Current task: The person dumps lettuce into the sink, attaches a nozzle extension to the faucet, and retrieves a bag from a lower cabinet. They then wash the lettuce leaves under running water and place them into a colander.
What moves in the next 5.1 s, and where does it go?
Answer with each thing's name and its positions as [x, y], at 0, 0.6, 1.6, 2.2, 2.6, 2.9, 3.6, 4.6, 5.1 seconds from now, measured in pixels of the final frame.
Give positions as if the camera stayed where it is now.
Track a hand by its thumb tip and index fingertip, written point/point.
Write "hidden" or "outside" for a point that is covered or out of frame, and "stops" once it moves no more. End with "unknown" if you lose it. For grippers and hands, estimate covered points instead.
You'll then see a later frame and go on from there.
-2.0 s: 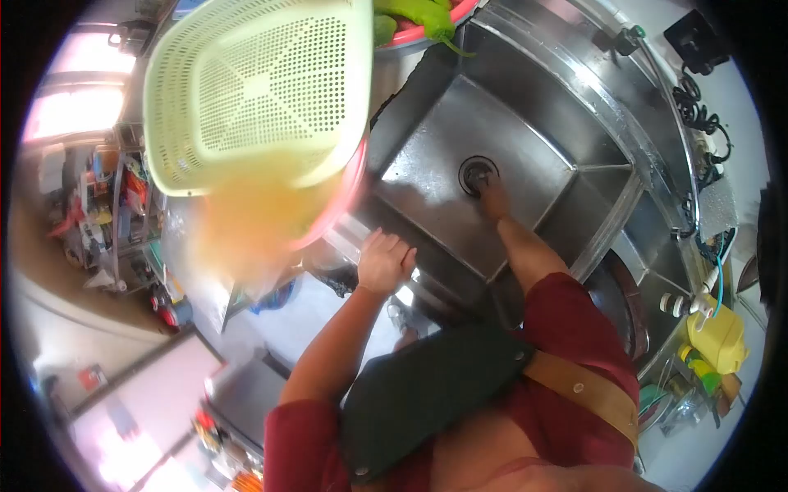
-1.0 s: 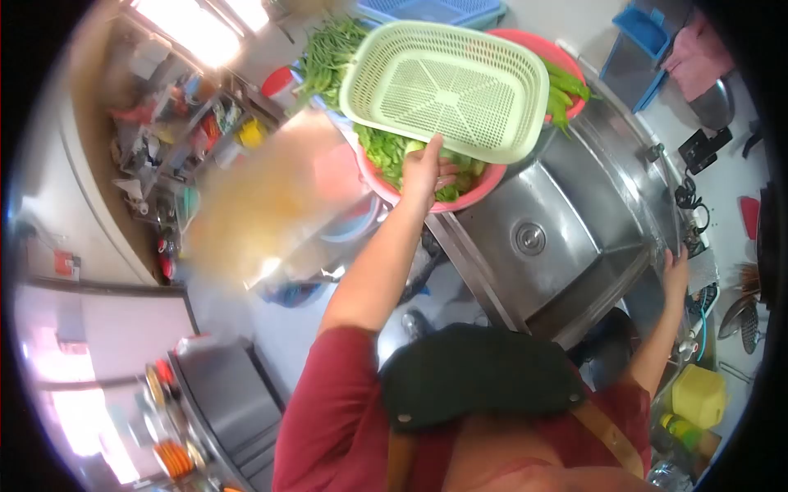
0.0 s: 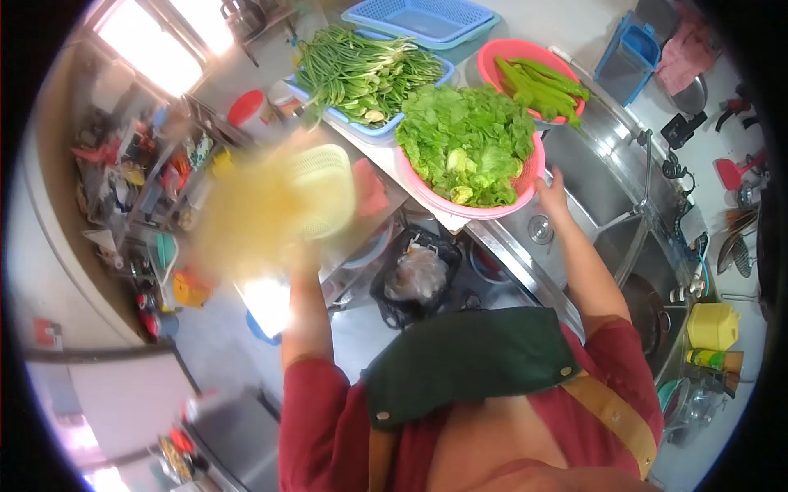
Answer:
round pink colander: [470, 160] [470, 160] [500, 197] [697, 245] [685, 276] [652, 244] [668, 223] [592, 193] [588, 218]
light pink basin: [480, 213] hidden [490, 260] [562, 182] [592, 158] [587, 139] [578, 135] [451, 115] [459, 150]
pile of lettuce leaves: [465, 145] [465, 145] [485, 178] [697, 221] [670, 254] [625, 227] [585, 237] [554, 232] [554, 232]
left hand: [303, 236]/[300, 234] [494, 185]/[481, 159] [423, 180]/[437, 180] [544, 158]/[546, 158] [600, 219]/[597, 209] [593, 213]/[592, 204] [572, 213]/[569, 203] [442, 170]/[432, 162] [434, 191]/[430, 183]
right hand: [541, 173]/[556, 159] [497, 160]/[499, 141] [565, 178]/[565, 168] [748, 281]/[753, 258] [717, 267]/[719, 264] [675, 212]/[676, 205] [674, 180]/[673, 174] [651, 213]/[658, 200] [584, 262]/[586, 254]

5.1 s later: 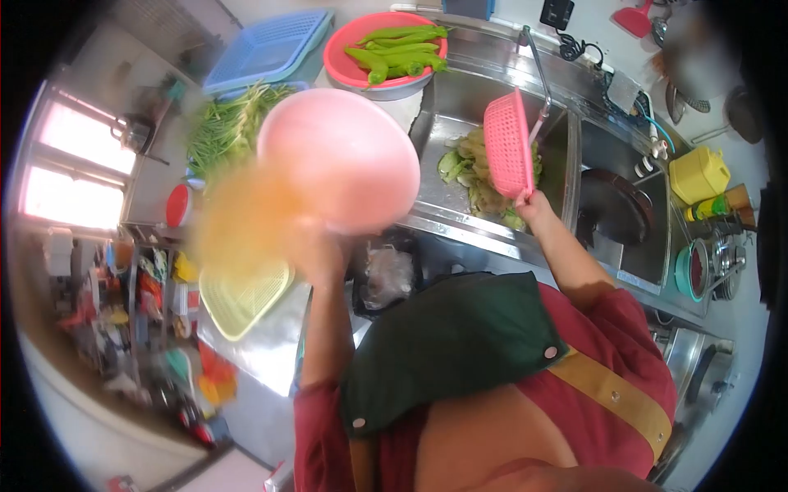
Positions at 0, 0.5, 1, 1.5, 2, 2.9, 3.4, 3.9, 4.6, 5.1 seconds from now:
round pink colander: [508, 144] [359, 166] [353, 157] [350, 158] [351, 132] [386, 117] [399, 130] stops
light pink basin: [337, 161] [360, 187] hidden hidden hidden [376, 178] [376, 178] [376, 178] [376, 178] hidden
chrome faucet spout: [542, 74] [542, 74] [542, 74] [542, 74] [542, 74] [542, 74] [580, 65] stops
white and green faucet nozzle extension: hidden hidden hidden hidden hidden hidden hidden hidden [621, 79] [605, 142]
silver scouring pad: [622, 92] [622, 92] [622, 92] [622, 92] [622, 92] [622, 84] [642, 87] stops
left hand: [320, 218]/[312, 214] [316, 220]/[328, 214] [362, 197]/[343, 179] [290, 182]/[269, 184] [286, 143]/[277, 145] [441, 119]/[424, 100] [610, 123]/[597, 96] [566, 98]/[574, 110] [573, 147]/[571, 147] [600, 142]/[598, 152]
right hand: [525, 189]/[523, 180] [445, 168]/[441, 166] [466, 132]/[458, 119] [507, 170]/[505, 161] [537, 150]/[540, 150] [629, 81]/[638, 80] [618, 85]/[616, 79] [613, 90]/[612, 80] [623, 85]/[623, 70] [619, 159]/[613, 145]

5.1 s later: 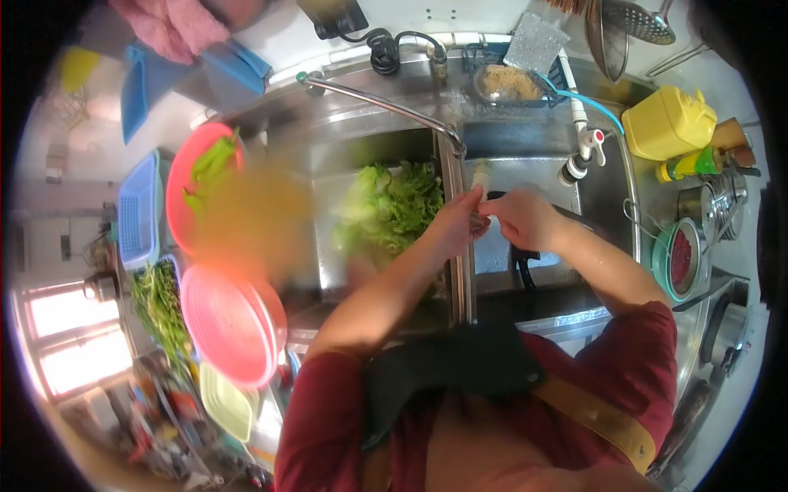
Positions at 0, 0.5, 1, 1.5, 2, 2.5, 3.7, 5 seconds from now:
white and green faucet nozzle extension: [480, 191] [457, 169] [458, 157] [454, 161] [455, 159] [451, 151] [454, 166] [456, 165]
left hand: [475, 189]/[482, 195] [470, 185]/[468, 167] [486, 155]/[482, 156] [474, 173]/[469, 170] [481, 171]/[474, 161] [477, 151]/[468, 141] [429, 182]/[425, 168] outside
right hand: [504, 220]/[486, 207] [467, 140]/[457, 127] [445, 132]/[440, 115] [472, 141]/[472, 143] [474, 149]/[476, 136] [441, 133]/[437, 111] [476, 152]/[475, 147] [470, 151]/[465, 145]

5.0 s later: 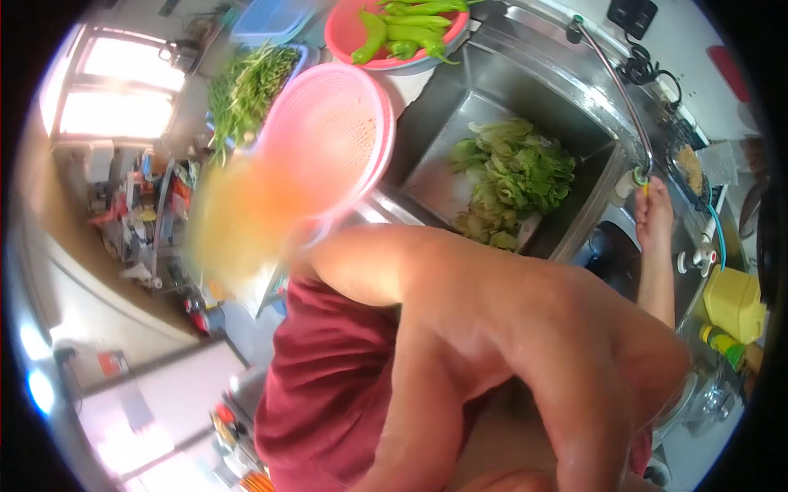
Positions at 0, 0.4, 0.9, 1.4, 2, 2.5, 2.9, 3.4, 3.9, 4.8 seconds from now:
round pink colander: [323, 139] [323, 139] [323, 139] [295, 146] [465, 183] [486, 174] [492, 175] [501, 187] [485, 178] [477, 168]
chrome faucet spout: [619, 89] [620, 88] [615, 91] [583, 87] [561, 91] stops
white and green faucet nozzle extension: [632, 182] [623, 187] [606, 188] [560, 180] [529, 164] stops
silver scouring pad: [717, 162] [717, 162] [717, 162] [717, 162] [717, 162] [709, 148] [710, 115] [523, 186] [515, 188] [493, 206]
left hand: [553, 411]/[569, 439] [460, 234]/[457, 228] [279, 187]/[262, 187] [228, 162]/[232, 160] [407, 192]/[405, 194] [436, 182]/[437, 180] [449, 177]/[446, 172] [455, 191]/[456, 178] [438, 184]/[444, 170] [434, 171]/[436, 163]
right hand: [651, 183]/[649, 176] [645, 191]/[651, 174] [629, 191]/[636, 179] [588, 180]/[601, 171] [656, 142]/[677, 150] [711, 156]/[718, 163] [703, 127]/[719, 124] [519, 182]/[524, 173] [499, 185]/[498, 175] [491, 209]/[489, 197]

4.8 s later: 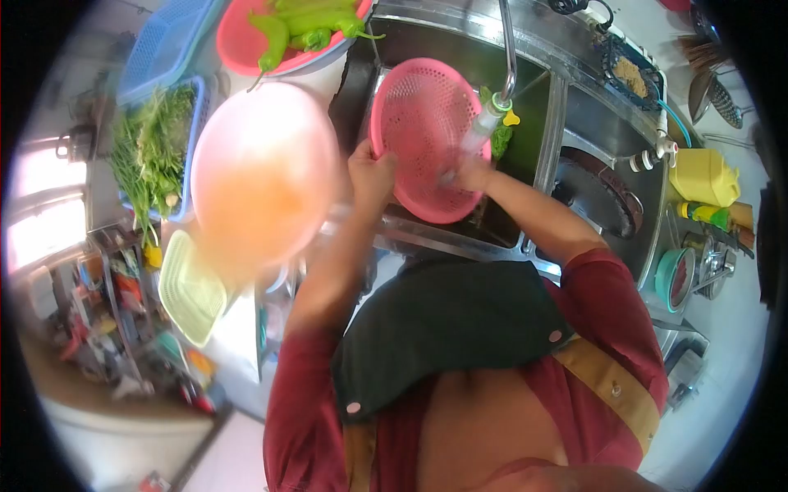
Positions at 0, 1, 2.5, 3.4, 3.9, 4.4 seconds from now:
round pink colander: [431, 140] [383, 77] [263, 161] stops
chrome faucet spout: [508, 42] [508, 42] [562, 25] stops
white and green faucet nozzle extension: [490, 118] [490, 118] [585, 106] [582, 103] [575, 105] [571, 104]
silver scouring pad: [453, 172] [638, 55] [631, 60] stops
left hand: [393, 158]/[393, 150] [369, 166]/[370, 175] [488, 138]/[478, 144] [586, 112]/[585, 107] [575, 122]/[574, 107] [570, 119]/[569, 104]
right hand: [453, 176]/[445, 165] [647, 78]/[653, 61] [608, 104]/[605, 106] [612, 111]/[616, 105] [607, 111]/[608, 104] [599, 116]/[603, 110]

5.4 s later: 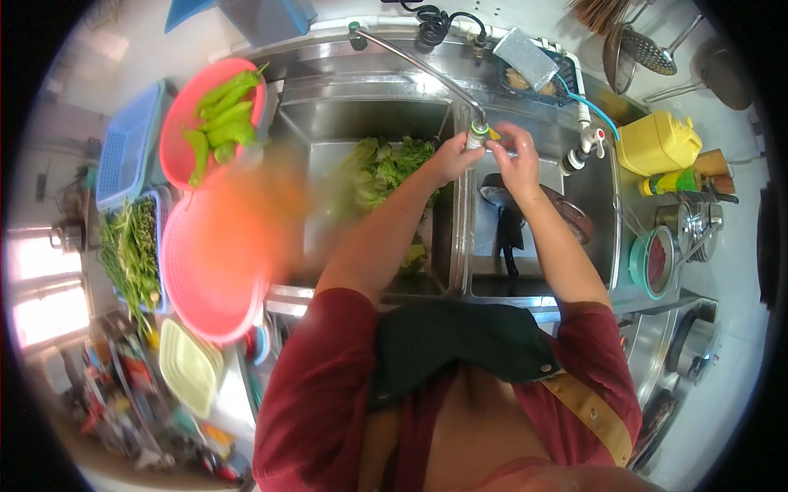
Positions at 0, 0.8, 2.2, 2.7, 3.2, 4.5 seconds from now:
white and green faucet nozzle extension: [475, 137] [441, 194] [344, 253] [334, 247] [327, 273] [305, 266]
left hand: [485, 151]/[485, 140] [443, 195]/[449, 193] [346, 236]/[359, 238] [340, 258]/[338, 235] [336, 282]/[332, 249] [310, 275]/[299, 261]
right hand: [496, 136]/[501, 129] [467, 189]/[465, 179] [370, 244]/[365, 230] [361, 256]/[356, 228] [350, 287]/[338, 264] [332, 283]/[329, 246]

